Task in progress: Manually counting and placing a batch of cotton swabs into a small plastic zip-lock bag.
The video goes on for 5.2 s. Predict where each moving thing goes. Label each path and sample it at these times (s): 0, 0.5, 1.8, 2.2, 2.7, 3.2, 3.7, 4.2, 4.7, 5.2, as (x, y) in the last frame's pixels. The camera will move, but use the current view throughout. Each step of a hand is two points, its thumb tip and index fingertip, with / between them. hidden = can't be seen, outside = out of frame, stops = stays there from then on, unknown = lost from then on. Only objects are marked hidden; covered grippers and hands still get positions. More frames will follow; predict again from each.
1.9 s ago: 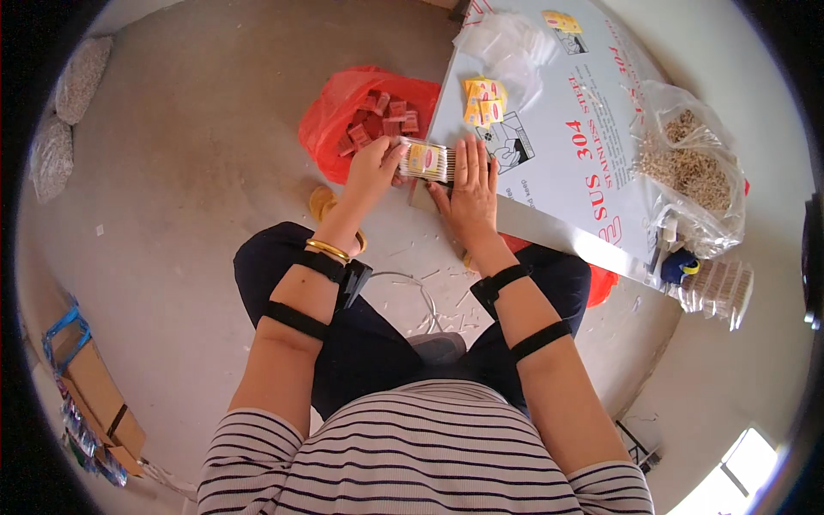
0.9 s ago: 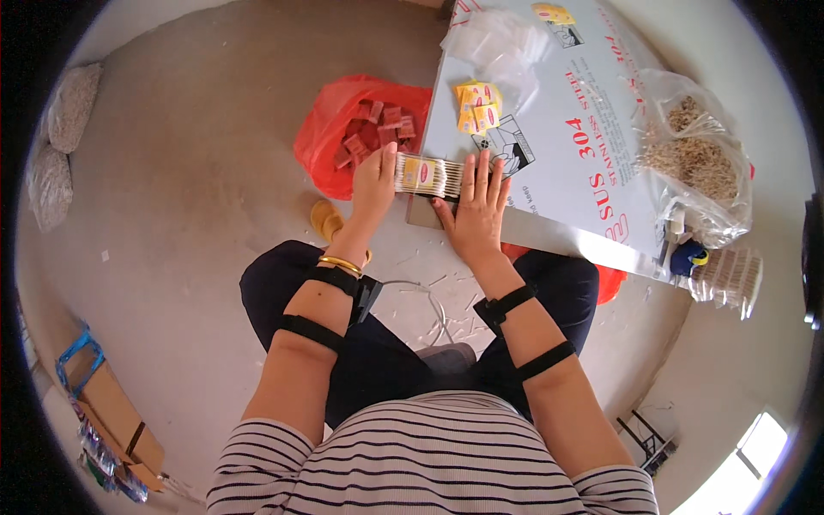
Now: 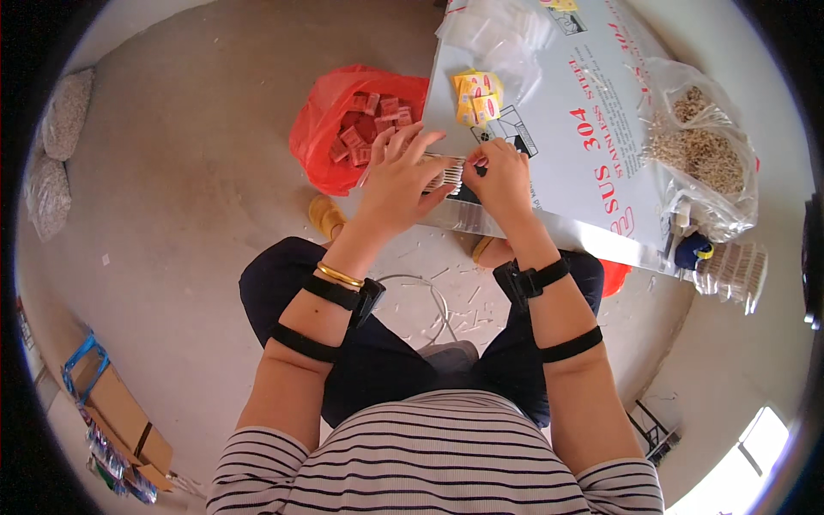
batch of cotton swabs: (444, 174) (443, 178) (452, 175) (451, 177) (438, 176) (438, 176) (438, 176) (433, 172) (420, 170) (420, 169)
single cotton swab: (451, 158) (448, 157) (617, 301) hidden hidden hidden hidden hidden hidden hidden
single cotton swab: hidden hidden hidden hidden (627, 168) (455, 160) hidden hidden hidden hidden
left hand: (448, 184)/(448, 161) (449, 189)/(448, 166) (444, 180)/(449, 157) (434, 171)/(436, 157) (402, 131)/(402, 125) (389, 139)/(376, 136) (390, 139)/(381, 146) (399, 143)/(389, 165) (384, 137)/(388, 157) (374, 155)/(381, 150)
right hand: (470, 165)/(475, 161) (471, 165)/(474, 160) (620, 300)/(623, 300) (641, 176)/(640, 175) (621, 175)/(620, 176) (477, 167)/(477, 163) (467, 164)/(471, 139) (427, 193)/(458, 136) (413, 199)/(450, 147) (426, 199)/(463, 148)

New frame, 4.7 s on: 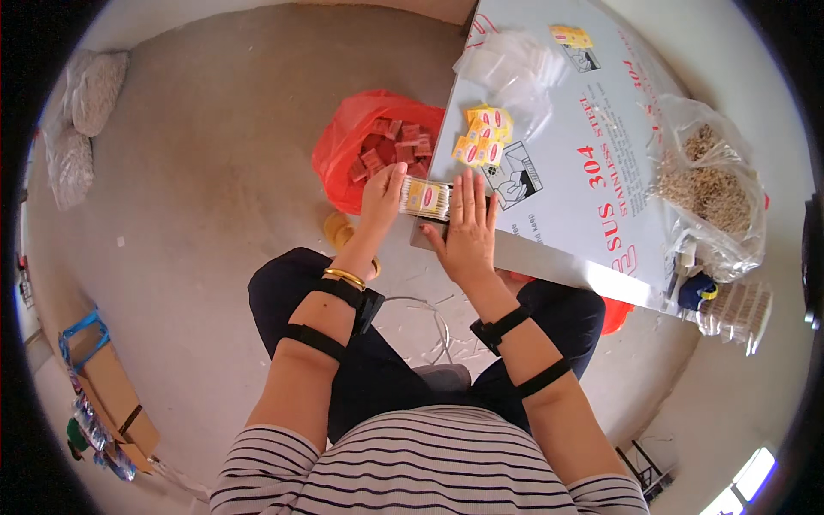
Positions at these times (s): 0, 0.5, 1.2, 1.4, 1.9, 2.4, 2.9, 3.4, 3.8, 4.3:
small zip-lock bag with yellow label: (421, 196) (428, 196) (395, 182) (393, 179) (337, 224) (498, 420) outside outside outside outside
batch of cotton swabs: (430, 197) (430, 197) (392, 184) (391, 181) (338, 241) (512, 473) outside outside outside outside
left hand: (400, 163)/(402, 182) (389, 179)/(397, 175) (412, 183)/(415, 178) (405, 179)/(410, 174) (338, 219)/(357, 201) (494, 431)/(531, 348) (502, 503)/(552, 455) outside/(532, 513) outside outside
right hand: (422, 224)/(460, 178) (434, 225)/(472, 179) (414, 214)/(430, 174) (406, 210)/(422, 166) (423, 259)/(423, 230) (527, 413)/(536, 394) (528, 505)/(549, 477) outside outside outside

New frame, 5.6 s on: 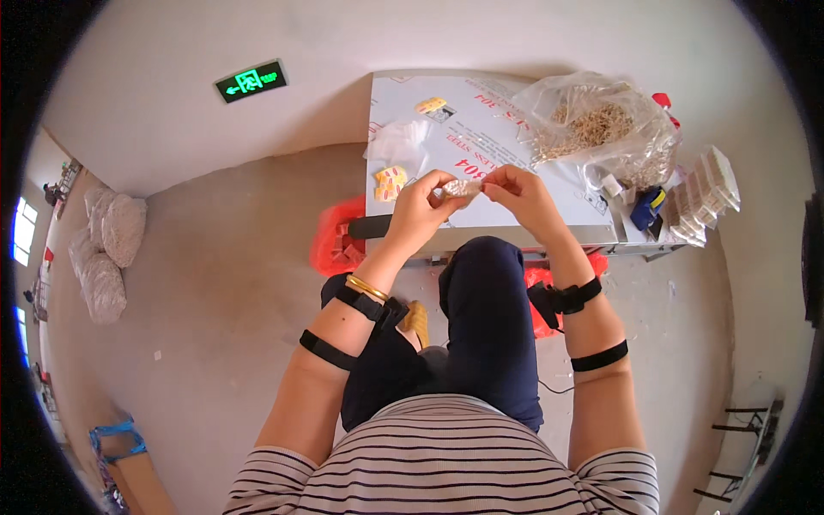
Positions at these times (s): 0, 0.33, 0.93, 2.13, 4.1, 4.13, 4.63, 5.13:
small zip-lock bag with yellow label: (460, 189) (458, 197) (451, 220) (449, 218) (432, 276) (433, 276) (441, 282) (440, 277)
batch of cotton swabs: (460, 189) (458, 197) (451, 221) (449, 218) (430, 280) (432, 280) (440, 286) (439, 279)
left hand: (464, 200)/(457, 186) (463, 204)/(461, 195) (455, 212)/(456, 215) (443, 214)/(444, 211) (471, 283)/(459, 259) (471, 284)/(458, 261) (467, 287)/(472, 255) (473, 292)/(477, 259)
right hand: (485, 189)/(484, 182) (478, 195)/(479, 196) (458, 216)/(462, 215) (461, 217)/(462, 215) (469, 282)/(458, 262) (470, 285)/(459, 264) (472, 296)/(460, 285) (473, 290)/(468, 287)

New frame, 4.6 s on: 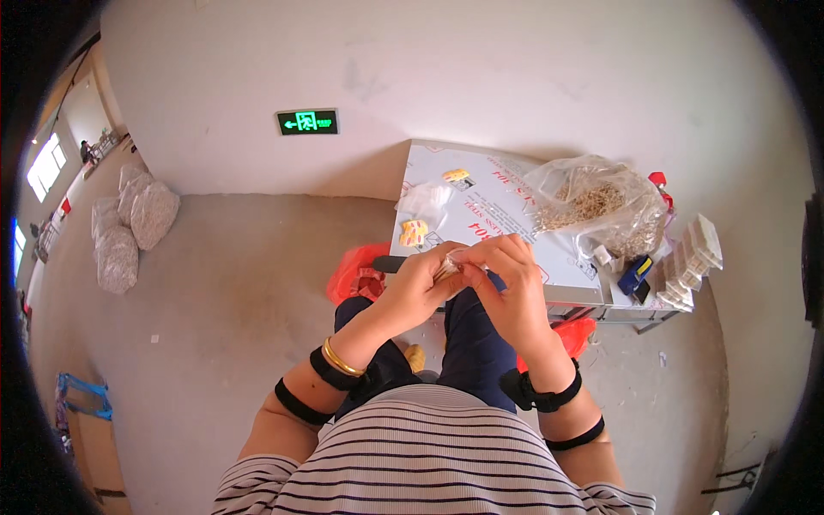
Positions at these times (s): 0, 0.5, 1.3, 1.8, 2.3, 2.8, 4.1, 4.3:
small zip-lock bag with yellow label: (449, 265) (449, 263) (431, 255) (431, 248) (430, 245) (434, 231) (474, 257) (469, 266)
batch of cotton swabs: (448, 268) (448, 264) (430, 257) (430, 250) (429, 247) (434, 235) (474, 259) (469, 266)
left hand: (465, 277)/(471, 256) (469, 282)/(474, 262) (446, 263)/(451, 248) (444, 255)/(448, 240) (443, 244)/(449, 223) (434, 222)/(435, 219) (468, 247)/(467, 251) (466, 255)/(462, 257)
right hand: (467, 271)/(461, 259) (469, 270)/(466, 263) (449, 257)/(442, 246) (451, 246)/(448, 240) (448, 240)/(445, 235) (455, 222)/(449, 213) (481, 256)/(480, 257) (479, 263)/(479, 263)

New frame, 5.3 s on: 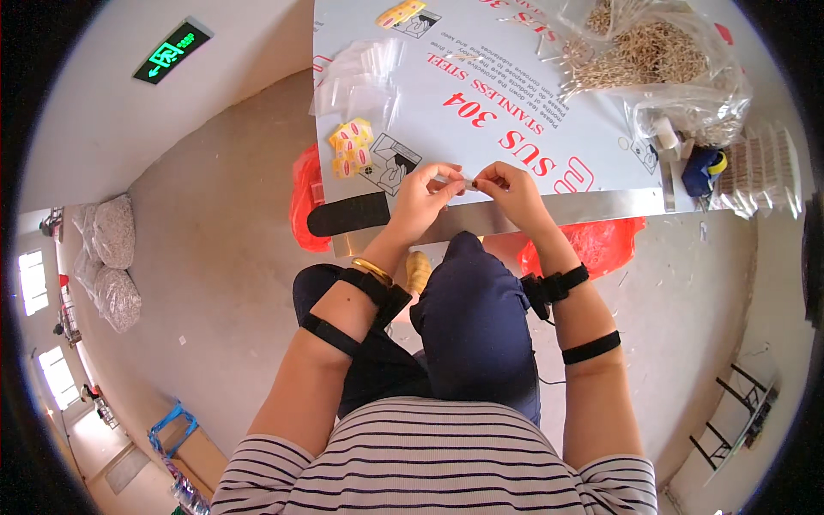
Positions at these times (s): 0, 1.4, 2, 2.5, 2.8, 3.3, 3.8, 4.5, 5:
small zip-lock bag with yellow label: (466, 188) (466, 198) (375, 270) (369, 387) (325, 444) outside outside outside outside
batch of cotton swabs: hidden (466, 201) (440, 253) (368, 388) (322, 443) outside outside outside outside
left hand: (460, 183)/(460, 181) (475, 199)/(473, 193) (391, 278)/(387, 258) (298, 427)/(253, 362) (316, 466)/(299, 426) (353, 514)/outside outside outside outside
right hand: (478, 183)/(478, 180) (479, 182)/(480, 176) (423, 270)/(427, 258) (443, 404)/(437, 380) (400, 454)/(396, 434) outside outside outside outside

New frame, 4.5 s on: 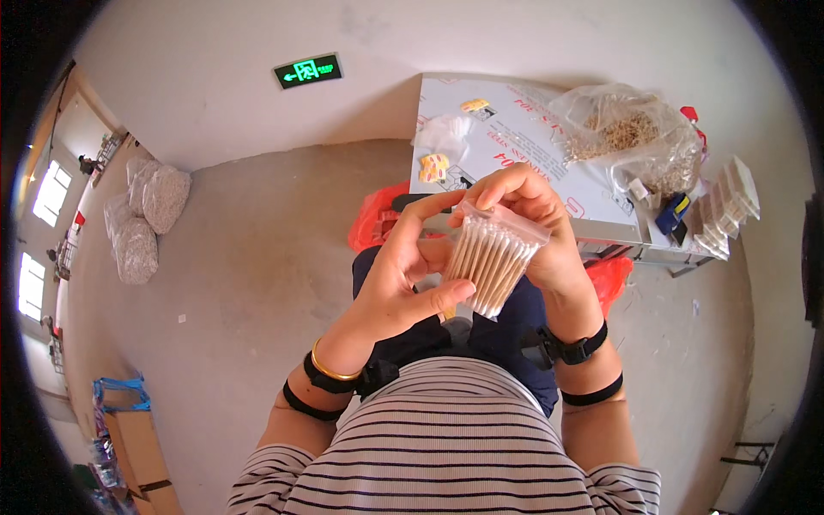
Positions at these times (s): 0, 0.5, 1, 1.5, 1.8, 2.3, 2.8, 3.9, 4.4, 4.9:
small zip-lock bag with yellow label: (494, 260) (448, 228) (456, 181) (444, 177) (449, 171) (500, 146) (566, 158) (584, 169) (577, 173) (581, 176)
batch of cotton swabs: (492, 264) (445, 229) (456, 181) (445, 177) (447, 171) (497, 146) (565, 157) (583, 168) (574, 171) (579, 175)
left hand: (471, 286)/(452, 192) (432, 243)/(415, 165) (446, 200)/(443, 198) (439, 187)/(434, 189) (424, 165)/(419, 154) (506, 149)/(496, 123) (563, 164)/(570, 146) (581, 175)/(587, 155) (582, 175)/(581, 150) (588, 180)/(588, 152)
right hand: (490, 214)/(489, 199) (496, 217)/(490, 220) (459, 204)/(466, 204) (454, 196)/(459, 192) (473, 167)/(472, 168) (540, 153)/(532, 153) (579, 196)/(585, 194) (592, 209)/(605, 203) (602, 206)/(595, 199) (602, 204)/(597, 205)

